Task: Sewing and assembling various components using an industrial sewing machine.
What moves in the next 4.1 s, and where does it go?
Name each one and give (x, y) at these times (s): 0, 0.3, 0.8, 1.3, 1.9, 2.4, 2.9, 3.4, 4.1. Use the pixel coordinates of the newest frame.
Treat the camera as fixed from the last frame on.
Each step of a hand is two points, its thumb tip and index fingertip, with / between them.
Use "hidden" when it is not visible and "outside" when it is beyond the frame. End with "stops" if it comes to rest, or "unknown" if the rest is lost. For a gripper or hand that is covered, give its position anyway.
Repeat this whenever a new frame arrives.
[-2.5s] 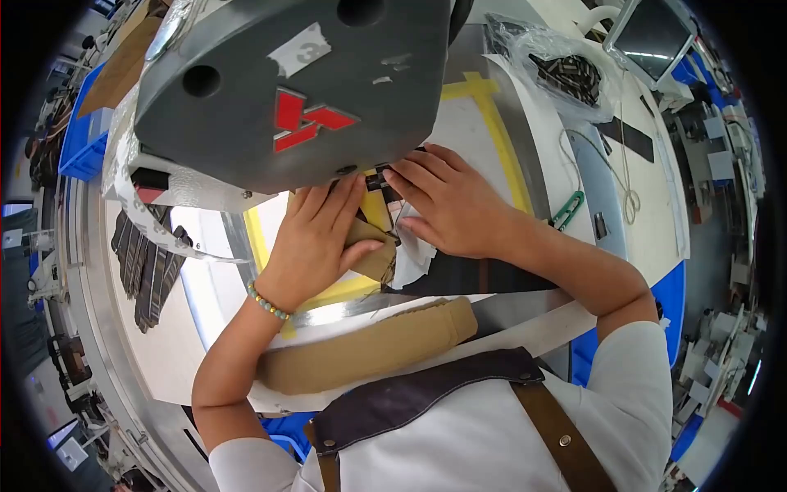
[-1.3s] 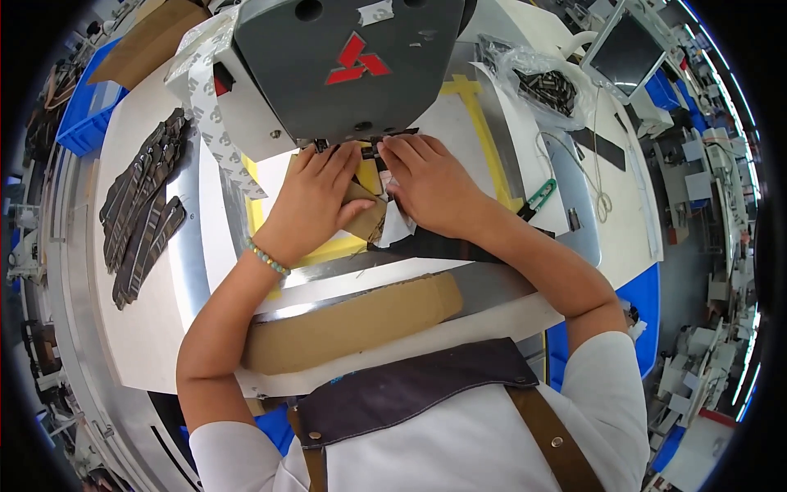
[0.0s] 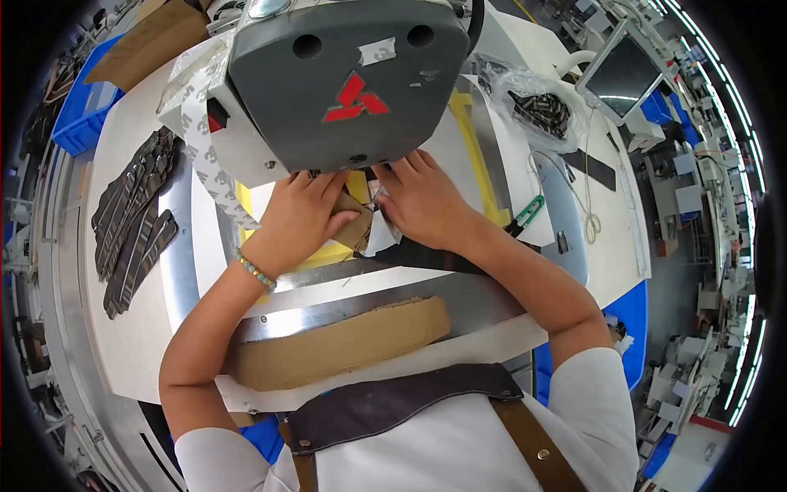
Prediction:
left hand: (349, 215)/(342, 168) (347, 210)/(339, 172) (343, 205)/(335, 167) (343, 223)/(342, 174) (345, 226)/(344, 178) (346, 225)/(344, 177) (344, 221)/(343, 172) (345, 225)/(344, 177) (343, 231)/(343, 182)
right hand: (382, 200)/(378, 164) (390, 192)/(382, 163) (393, 183)/(381, 160) (380, 210)/(370, 171) (387, 206)/(382, 166) (385, 207)/(382, 167) (388, 202)/(383, 165) stops

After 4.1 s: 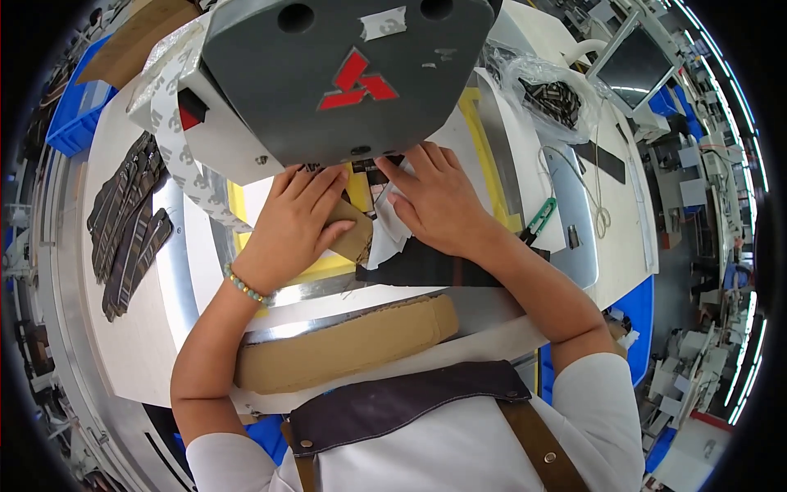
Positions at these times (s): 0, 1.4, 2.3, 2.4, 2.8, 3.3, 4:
tan, black and white sewn assembly: (369, 224) (369, 219) (367, 217) (366, 216) (358, 216) (357, 215) (356, 207)
left hand: (346, 225)/(345, 174) (342, 219)/(342, 170) (337, 217)/(339, 173) (338, 210)/(339, 170) (313, 175)/(303, 168) stops

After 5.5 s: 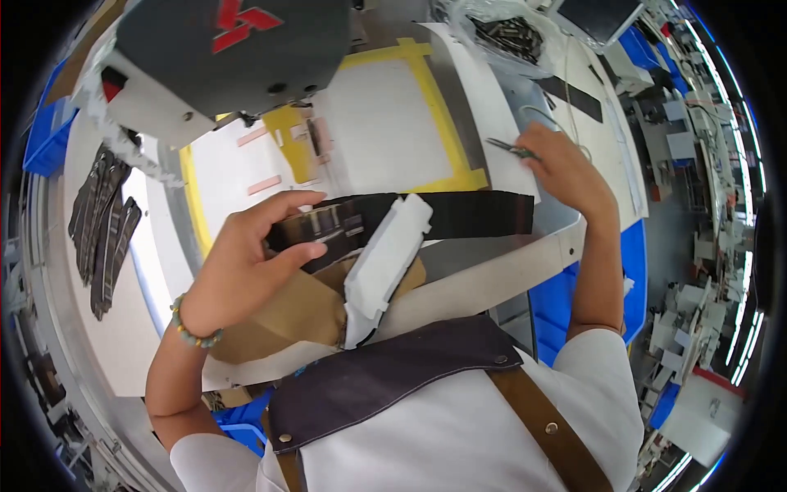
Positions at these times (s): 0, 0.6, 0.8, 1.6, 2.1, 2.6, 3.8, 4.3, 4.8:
tan, black and white sewn assembly: (344, 261) (314, 246) (313, 237) (336, 228) (337, 223) (341, 225) hidden hidden hidden
green thread snips: (516, 150) (365, 128) (359, 148) (479, 120) stops
black strip with brown stripe: (470, 215) (470, 215) (470, 215) (470, 215) (470, 215) (470, 215) (381, 205) (502, 195) (521, 195)
left hand: (309, 247)/(316, 206) (286, 239)/(306, 190) (283, 225)/(302, 180) (303, 202)/(325, 161) stops
right hand: (526, 162)/(521, 150) (343, 151)/(340, 143) (359, 162)/(356, 147) (377, 206)/(364, 182) (383, 209)/(373, 179) (375, 226)/(363, 189) (394, 211)/(393, 176) (498, 178)/(497, 169) (388, 263)/(379, 246)

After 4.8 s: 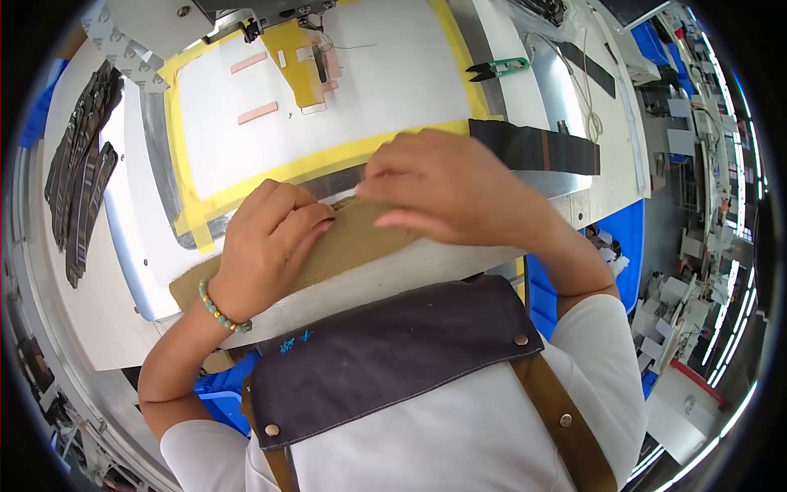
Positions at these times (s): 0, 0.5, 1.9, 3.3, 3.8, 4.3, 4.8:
tan fabric strip: (326, 246) (334, 243) (186, 176) (239, 120) (239, 122) (238, 117) (203, 114)
left hand: (321, 225)/(322, 212) (314, 237)/(326, 218) (129, 205)/(124, 190) (251, 92)/(243, 90) (253, 91)/(243, 88) (251, 95)/(239, 91) (93, 182)/(85, 167)
right hand: (396, 206)/(386, 186) (387, 217)/(384, 213) (259, 143)/(272, 137) (363, 64)/(358, 59) (361, 68)/(352, 55) (351, 118)/(328, 92) (368, 110)/(347, 86)

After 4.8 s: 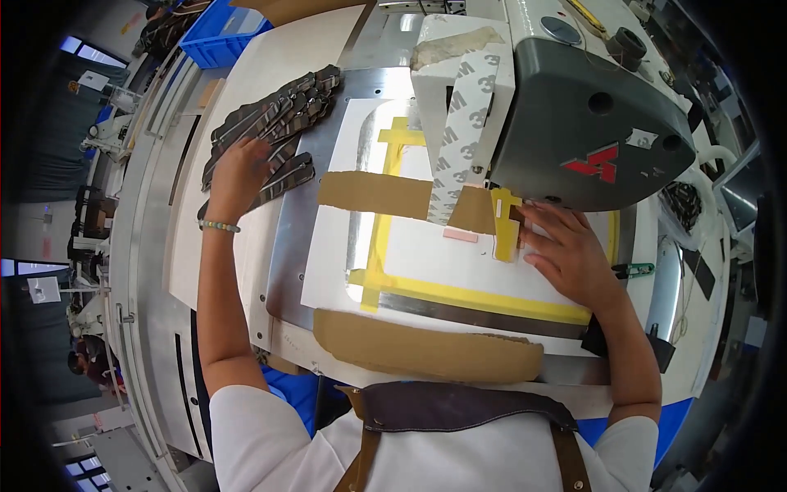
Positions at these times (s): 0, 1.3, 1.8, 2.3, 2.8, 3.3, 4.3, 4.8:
tan fabric strip: (412, 198) (330, 192) stops
dark patterned zipper strip: (264, 166) (427, 326) (426, 328) (420, 324) (398, 196) (428, 208) stops
left hand: (271, 165)/(269, 147) (409, 326)/(412, 307) (414, 324)/(418, 317) (427, 327)/(432, 320) (378, 179)/(372, 182) (436, 190)/(434, 178) (430, 191)/(431, 178) (433, 259)/(458, 216)
right hand: (531, 263)/(525, 237) (475, 364)/(470, 341) (474, 359)/(472, 334) (436, 348)/(432, 306) (548, 233)/(549, 229) (538, 251)/(538, 233) (512, 269)/(512, 229) (512, 272)/(513, 227)

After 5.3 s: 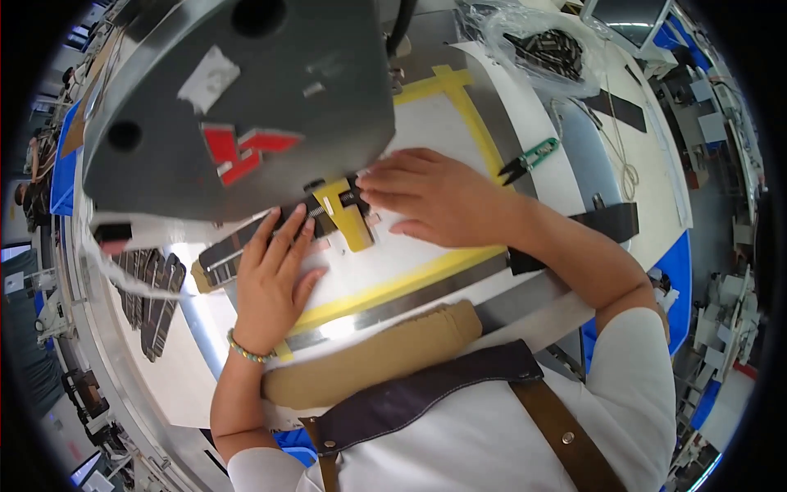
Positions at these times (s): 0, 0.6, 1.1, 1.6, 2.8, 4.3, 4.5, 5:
dark patterned zipper strip: (280, 231) (277, 248) stops
left hand: (310, 270)/(307, 222) (299, 268)/(308, 243) (453, 399)/(455, 364) (433, 357)/(424, 324) outside/(453, 489) outside outside outside
right hand: (397, 229)/(371, 197) (520, 372)/(517, 363) (489, 319)/(490, 308) (419, 326)/(416, 312) (469, 313)/(471, 283) (486, 325)/(486, 300) (467, 327)/(468, 298) (460, 327)/(464, 295)

